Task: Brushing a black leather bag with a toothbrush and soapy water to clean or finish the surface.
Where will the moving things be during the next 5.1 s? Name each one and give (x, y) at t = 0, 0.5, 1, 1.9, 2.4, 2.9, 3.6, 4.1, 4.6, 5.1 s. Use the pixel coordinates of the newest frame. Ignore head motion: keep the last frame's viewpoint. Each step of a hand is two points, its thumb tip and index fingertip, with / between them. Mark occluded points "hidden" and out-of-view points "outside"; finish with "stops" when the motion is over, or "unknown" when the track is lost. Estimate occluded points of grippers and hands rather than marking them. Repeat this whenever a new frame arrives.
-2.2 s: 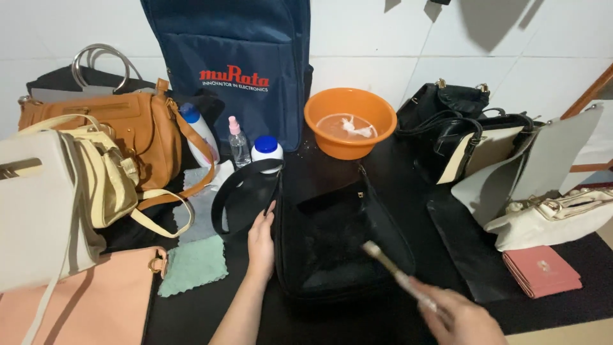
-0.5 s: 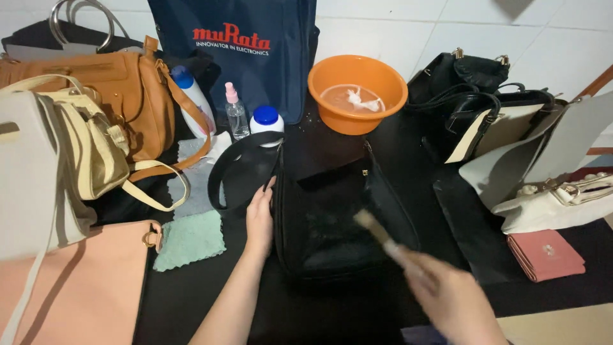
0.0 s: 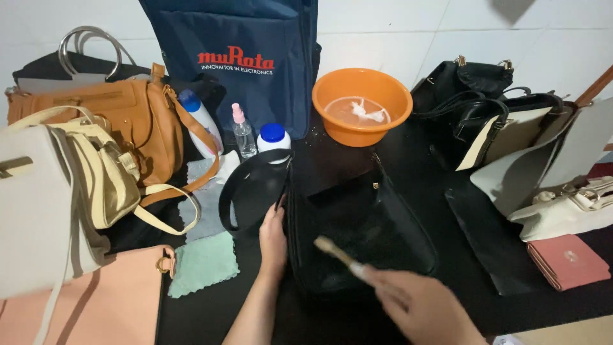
white and beige toothbrush: (361, 271) (349, 252) (339, 242) (364, 252) (412, 238) (441, 225) (444, 207) (473, 254) (405, 286) (366, 293)
right hand: (388, 289)/(373, 265) (368, 274)/(353, 250) (352, 263)/(339, 248) (391, 272)/(373, 247) (431, 268)/(414, 242) (469, 245)/(446, 232) (477, 217)/(453, 216) (506, 278)/(481, 260) (431, 311)/(414, 281) (400, 305)/(379, 280)

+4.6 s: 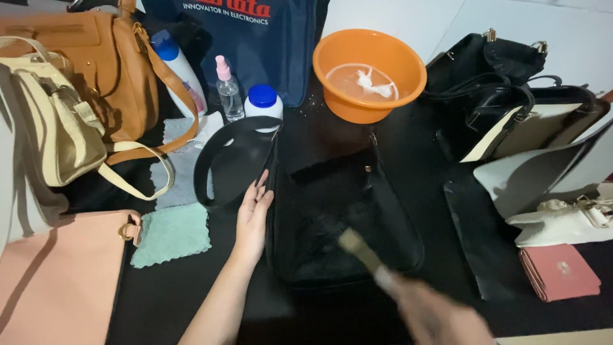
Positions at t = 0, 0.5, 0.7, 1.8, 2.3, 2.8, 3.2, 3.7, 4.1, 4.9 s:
white and beige toothbrush: (386, 279) (343, 285) (342, 292) (321, 209) (318, 222) (330, 236) (370, 243) (421, 271) (405, 304) (429, 226)
right hand: (408, 308)/(396, 276) (377, 302)/(359, 273) (361, 308)/(339, 284) (341, 205)/(329, 207) (343, 224)/(330, 228) (352, 236)/(335, 239) (394, 251)/(373, 248) (426, 320)/(422, 289) (432, 337)/(422, 299) (455, 247)/(438, 227)

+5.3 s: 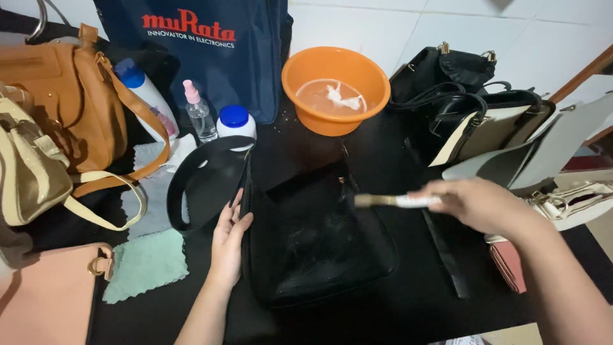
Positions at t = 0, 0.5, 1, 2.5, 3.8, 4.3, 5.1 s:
white and beige toothbrush: (406, 201) (421, 225) (413, 220) (419, 231) (396, 249) (279, 303) (436, 243)
right hand: (433, 207)/(413, 206) (448, 227)/(424, 230) (442, 213)/(422, 216) (450, 221)/(429, 231) (401, 252)/(402, 245) (349, 324)/(302, 315) (435, 280)/(444, 251)

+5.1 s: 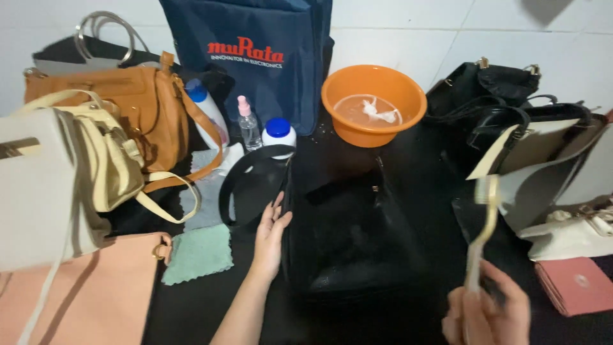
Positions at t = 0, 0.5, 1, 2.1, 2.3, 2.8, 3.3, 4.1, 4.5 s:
white and beige toothbrush: (476, 257) (415, 324) (431, 298) (437, 226) (431, 198) (471, 285) (404, 265) (377, 253) (340, 239)
right hand: (475, 294)/(485, 266) outside/(420, 327) (454, 336)/(438, 302) (466, 232)/(444, 221) (459, 212)/(438, 201) (509, 295)/(483, 279) (419, 299)/(405, 267) (389, 278)/(382, 259) (349, 262)/(346, 244)

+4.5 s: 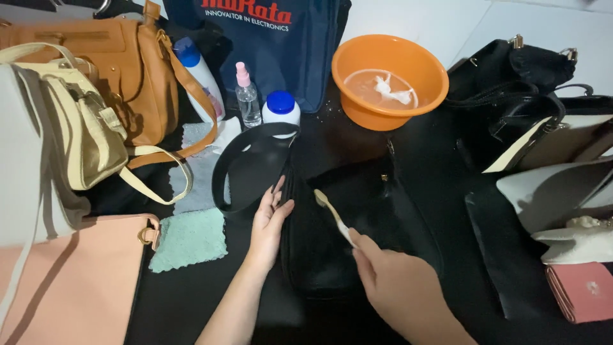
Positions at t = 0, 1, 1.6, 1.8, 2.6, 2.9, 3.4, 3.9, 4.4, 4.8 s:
white and beige toothbrush: (345, 230) (389, 280) (403, 323) (441, 310) (434, 272) (402, 265) (348, 203) (343, 189) (343, 204) (348, 241)
left hand: (290, 202)/(283, 174) (283, 196)/(281, 175) (284, 193)/(284, 177) (282, 194)/(289, 194) (284, 195)/(283, 174) (285, 197)/(283, 175) (278, 196)/(283, 176) stops
right hand: (354, 256)/(351, 236) (410, 314)/(394, 292) (426, 330)/(416, 331) (462, 317)/outside (454, 317)/(439, 281) (425, 304)/(405, 275) (373, 222)/(354, 204) (364, 199)/(352, 198) (367, 216)/(354, 217) (374, 240)/(357, 242)

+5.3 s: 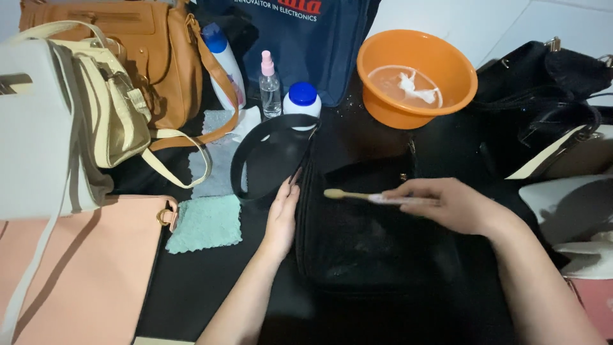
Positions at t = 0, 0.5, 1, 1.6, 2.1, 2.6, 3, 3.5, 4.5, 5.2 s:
white and beige toothbrush: (378, 198) (375, 209) (399, 247) (414, 249) (376, 229) (386, 239) (400, 245) (434, 277) (464, 297) (388, 317)
left hand: (295, 187)/(301, 169) (295, 186)/(301, 167) (294, 186)/(300, 168) (296, 185)/(302, 168) (296, 184)/(301, 167) (296, 185)/(301, 168) (296, 185)/(301, 168) (300, 187)/(301, 169) (302, 187)/(301, 170) (300, 186)/(308, 184)
right hand: (404, 219)/(387, 218) (399, 214)/(381, 212) (428, 247)/(407, 243) (430, 286)/(413, 259) (392, 257)/(382, 231) (400, 273)/(386, 242) (422, 281)/(412, 248) (477, 306)/(465, 274) (495, 343)/(474, 305) outside/(397, 315)

